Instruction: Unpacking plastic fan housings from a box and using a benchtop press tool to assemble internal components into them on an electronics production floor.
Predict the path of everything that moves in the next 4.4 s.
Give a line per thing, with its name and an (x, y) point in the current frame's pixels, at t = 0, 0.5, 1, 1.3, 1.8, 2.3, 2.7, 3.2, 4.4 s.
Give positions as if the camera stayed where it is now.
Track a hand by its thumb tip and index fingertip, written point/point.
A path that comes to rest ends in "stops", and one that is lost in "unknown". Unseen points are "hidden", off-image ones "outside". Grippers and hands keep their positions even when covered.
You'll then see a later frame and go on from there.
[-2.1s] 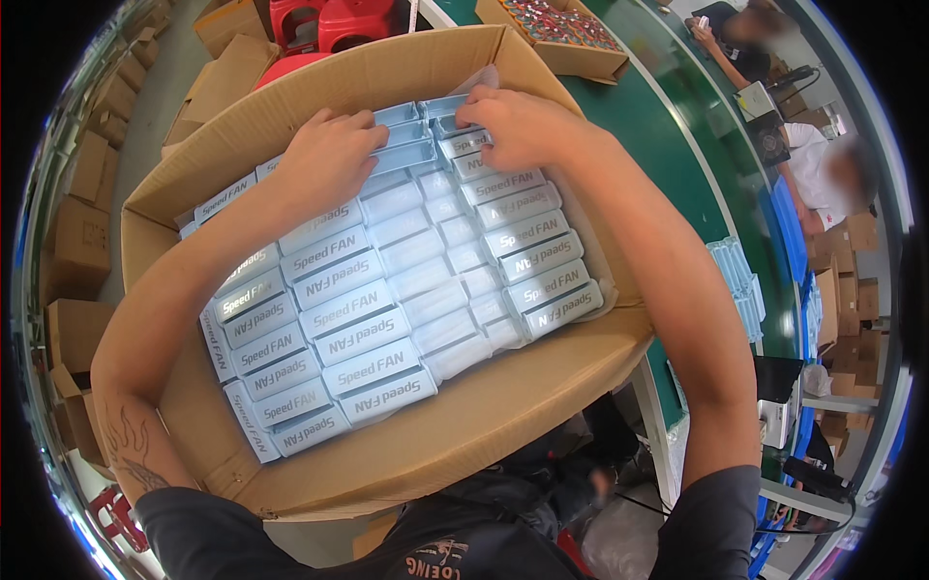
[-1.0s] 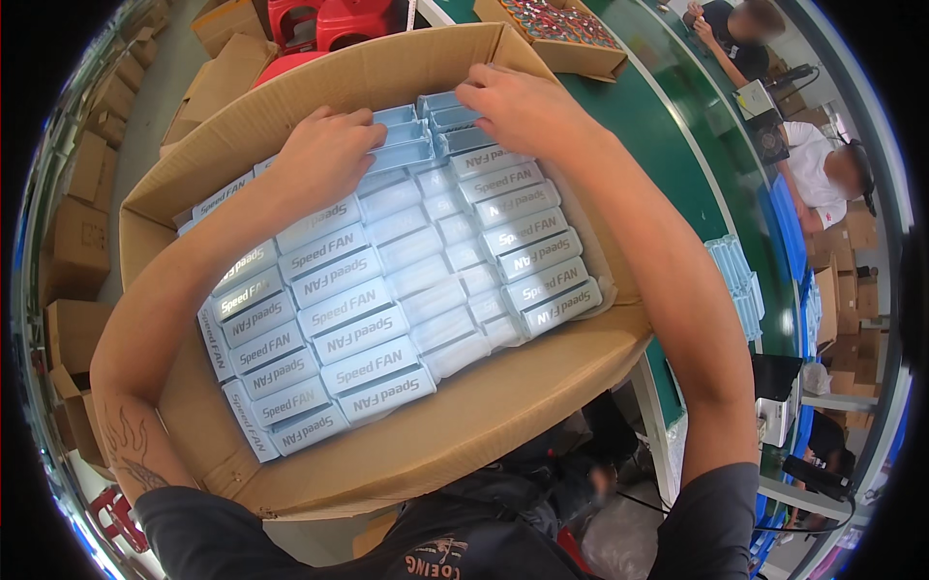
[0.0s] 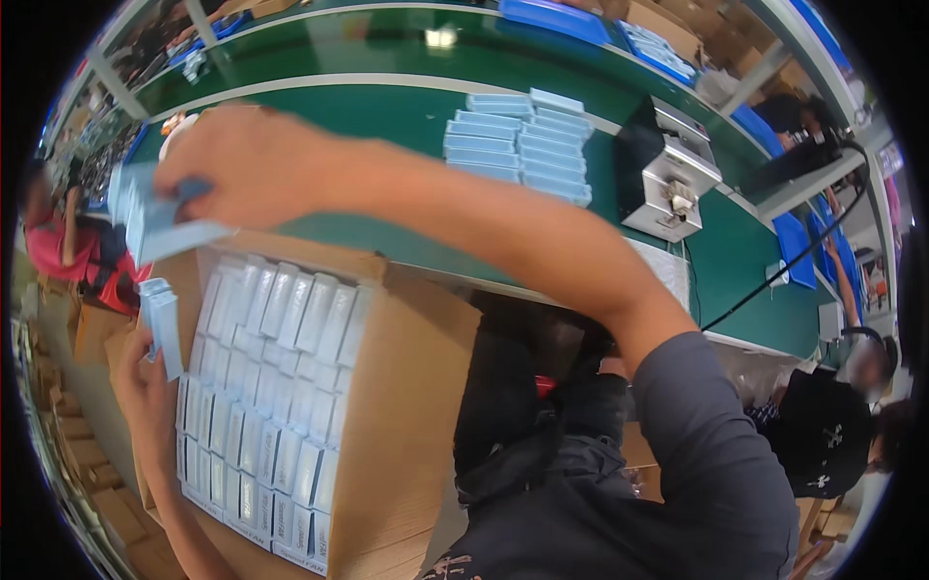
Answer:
bunch of light blue fan housings: (161, 326) (460, 196) (453, 215) (455, 210) (435, 203) stops
bunch of light blue fan housings: (160, 215) (517, 61) (431, 75) (416, 104) (431, 99) stops
bunch of light blue fan housings: (290, 303) (290, 303) (290, 303) (290, 303) (290, 303) (290, 303) (279, 289) (264, 286) (278, 292)
left hand: (158, 354)/(151, 333) (426, 205)/(435, 190) (422, 219)/(431, 212) (423, 217)/(427, 204) (238, 302)/(230, 294) (267, 299)/(253, 283) (267, 302)/(253, 273) (265, 305)/(257, 287) (294, 322)/(272, 296)
right hand: (191, 216)/(171, 199) (526, 65)/(518, 53) (447, 75)/(433, 73) (425, 104)/(415, 99) (493, 212)/(464, 177) (465, 208)/(462, 183) (352, 249)/(348, 234) (317, 284)/(305, 290) (355, 301)/(327, 311)

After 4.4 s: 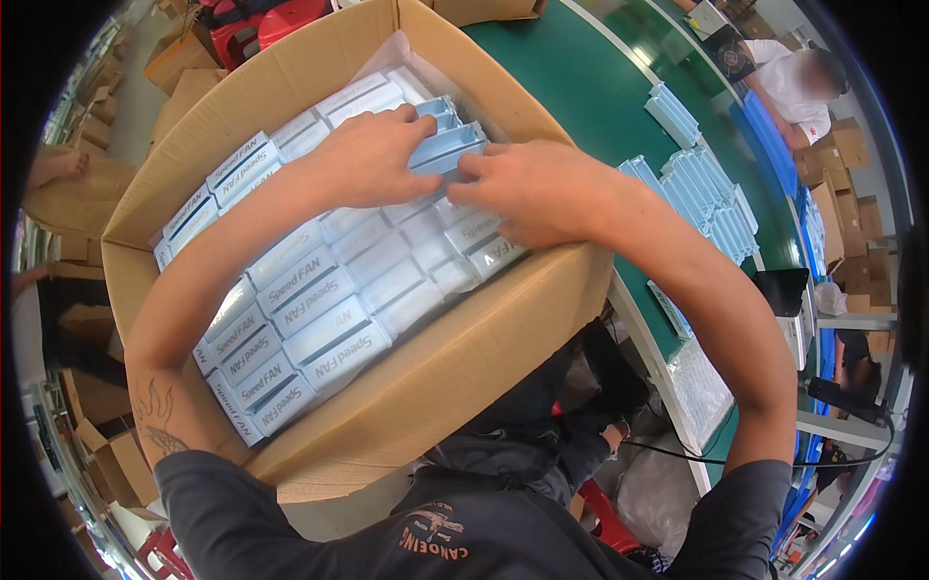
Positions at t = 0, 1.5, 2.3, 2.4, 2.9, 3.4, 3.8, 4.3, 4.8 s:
bunch of light blue fan housings: (441, 139) (458, 150) (382, 97) (359, 80) (607, 91) (595, 115) (604, 117) (615, 119) (615, 119)
bunch of light blue fan housings: (485, 236) (484, 235) (662, 81) (650, 113) (663, 136) stops
left hand: (427, 177)/(418, 138) (448, 197)/(438, 138) (356, 100)/(370, 103) (341, 75)/(362, 88) (570, 77)/(595, 57) (559, 108)/(600, 104) (700, 201)/(713, 204) (698, 291)/(707, 297) (700, 274)/(707, 272)
right hand: (510, 210)/(473, 195) (523, 220)/(521, 220) (663, 89)/(659, 89) (656, 117)/(656, 113) (730, 243)/(726, 239) (679, 485)/(681, 472) (593, 491)/(582, 461) (765, 468)/(769, 459) (753, 471)/(760, 464)

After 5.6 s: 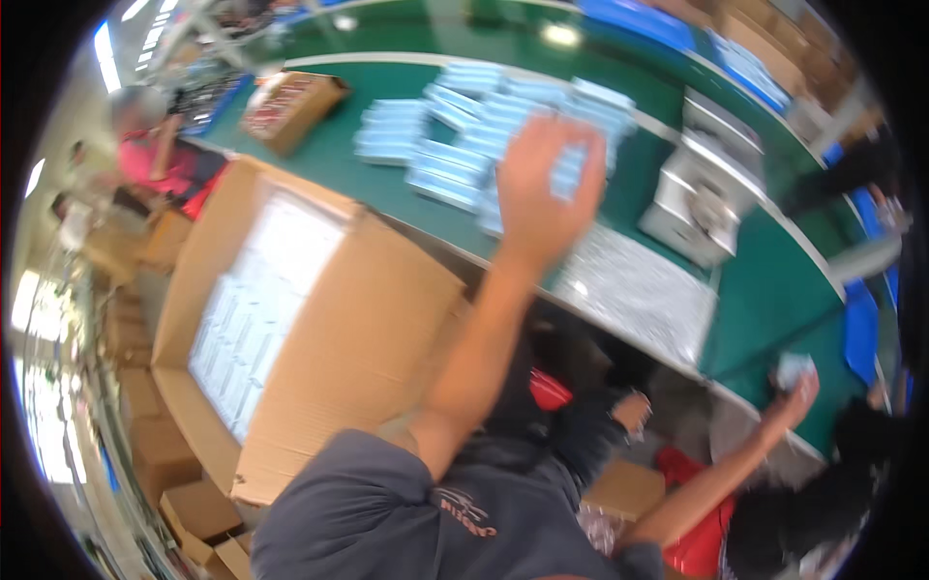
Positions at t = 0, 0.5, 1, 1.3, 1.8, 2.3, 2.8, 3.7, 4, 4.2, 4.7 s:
light blue fan handle housing: (545, 249) (552, 255) (595, 290) (589, 296) (590, 294) (610, 290) (595, 297) (678, 304) (677, 282) (672, 285) (643, 269)
round light blue fan head: (793, 373) (769, 457) (700, 351) (684, 342) (682, 337) (671, 337) (655, 339) (661, 317) (654, 305) (649, 306) (636, 306)
left hand: (591, 146)/(590, 135) (543, 266)/(543, 256) (586, 310)/(593, 273) (583, 315)/(591, 279) (578, 313)/(590, 275) (610, 314)/(598, 241) (629, 330)/(630, 257) (643, 332)/(675, 274) (648, 330)/(659, 264) (646, 322)/(654, 274) (637, 317)/(639, 263)
right hand: (805, 377)/(811, 364) (782, 475)/(788, 419) (667, 364)/(715, 319) (637, 347)/(707, 312) (642, 346)/(705, 306) (624, 351)/(682, 306) (606, 350)/(674, 308) (677, 336)/(722, 275) (663, 304)/(691, 255) (659, 303)/(687, 260) (701, 322)/(745, 267)

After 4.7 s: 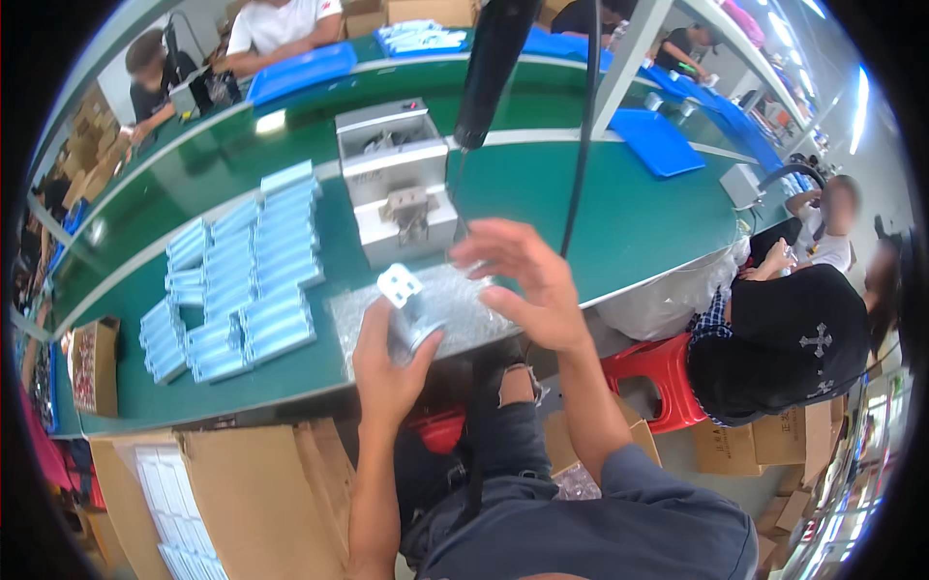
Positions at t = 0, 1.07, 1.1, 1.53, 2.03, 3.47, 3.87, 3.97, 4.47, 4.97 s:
light blue fan handle housing: (405, 297) (406, 430) (407, 424) (430, 376) (452, 381) hidden hidden hidden (448, 394) (415, 408)
round light blue fan head: (420, 332) (412, 448) (413, 442) (448, 386) (472, 378) hidden hidden hidden hidden (450, 402)
left hand: (434, 335)/(398, 295) (669, 443)/(664, 435) (668, 439)/(662, 434) (657, 428)/(658, 433) (732, 470)/(721, 451) (708, 383)/(680, 402) (714, 342)/(707, 354) (711, 346)/(705, 357) (739, 483)/(731, 451) (624, 516)/(638, 505)
right hand: (475, 300)/(475, 224) (431, 458)/(397, 433) (431, 454)/(400, 427) (441, 398)/(431, 367) (471, 390)/(449, 366) (460, 396)/(438, 379) (449, 411)/(426, 396) (451, 406)/(427, 391) (466, 399)/(442, 385) (450, 419)/(420, 393)

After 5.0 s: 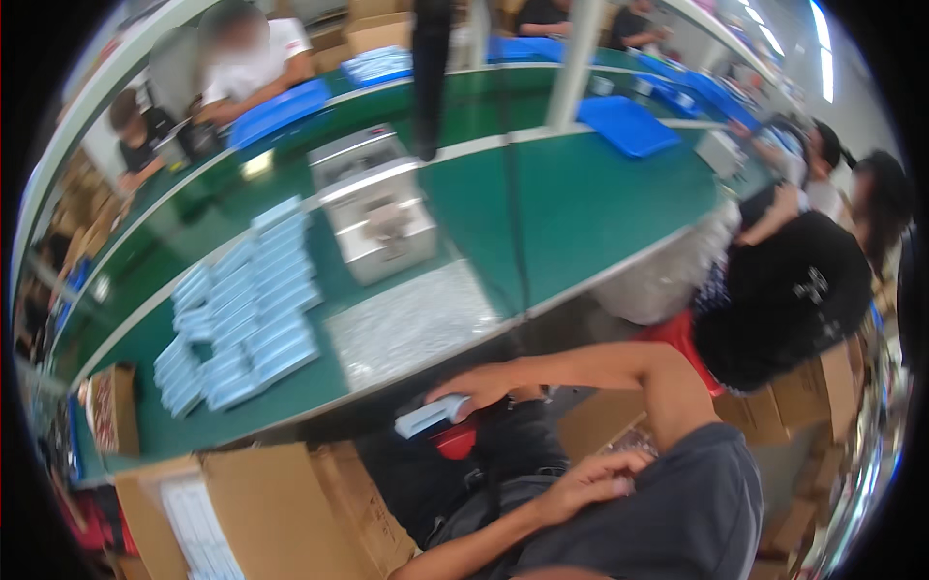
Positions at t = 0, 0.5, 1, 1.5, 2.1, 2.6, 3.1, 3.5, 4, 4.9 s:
light blue fan handle housing: (425, 418) (359, 412) (388, 281) (378, 291) (375, 274) (382, 269) (395, 258) (393, 258) (399, 255) (387, 257)
round light blue fan head: (459, 407) (416, 388) (402, 315) (400, 319) (398, 304) (400, 302) (404, 300) (401, 303) (403, 302) (402, 293)
black electric screwdriver: (430, 75) (430, 75) (430, 75) (453, 127) (399, 158) (392, 164) (403, 204) (382, 220) (381, 220) (390, 171)
left hand: (638, 493)/(653, 480) (647, 487)/(657, 457) (388, 331)/(349, 300) (416, 329)/(386, 295) (414, 314)/(381, 280) (417, 314)/(386, 280) (422, 313)/(387, 276) (421, 314)/(386, 277) (421, 311)/(385, 273) (422, 304)/(391, 267)
right hand: (461, 424)/(429, 402) (432, 423)/(374, 390) (408, 340)/(400, 285) (458, 68)/(448, 60) outside/(375, 20) (386, 15)/(364, 50) (476, 4)/(376, 65) (403, 54)/(344, 93) (401, 71)/(352, 95) (369, 29)/(347, 33)

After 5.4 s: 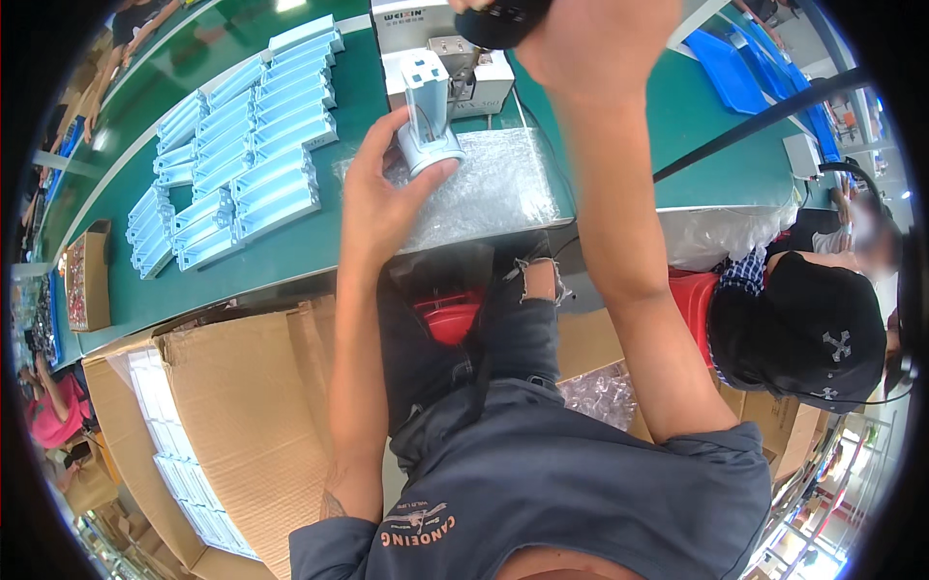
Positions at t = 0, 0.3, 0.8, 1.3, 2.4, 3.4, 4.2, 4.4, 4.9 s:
light blue fan handle housing: (427, 99) (432, 97) (432, 100) (425, 105) (432, 96) (438, 97) (203, 42) (211, 50) (202, 52)
round light blue fan head: (431, 149) (435, 146) (435, 148) (433, 149) (437, 146) (436, 149) (246, 22) (249, 13) (230, 21)
black electric screwdriver: (502, 19) (467, 20) (452, 27) outside (473, 13) outside outside stops
left hand: (455, 167)/(422, 115) (458, 166)/(427, 114) (455, 166)/(424, 113) (452, 166)/(422, 117) (457, 164)/(423, 114) (453, 164)/(421, 110) (223, 10)/(233, 16) (237, 16)/(245, 14) (295, 22)/(289, 33)

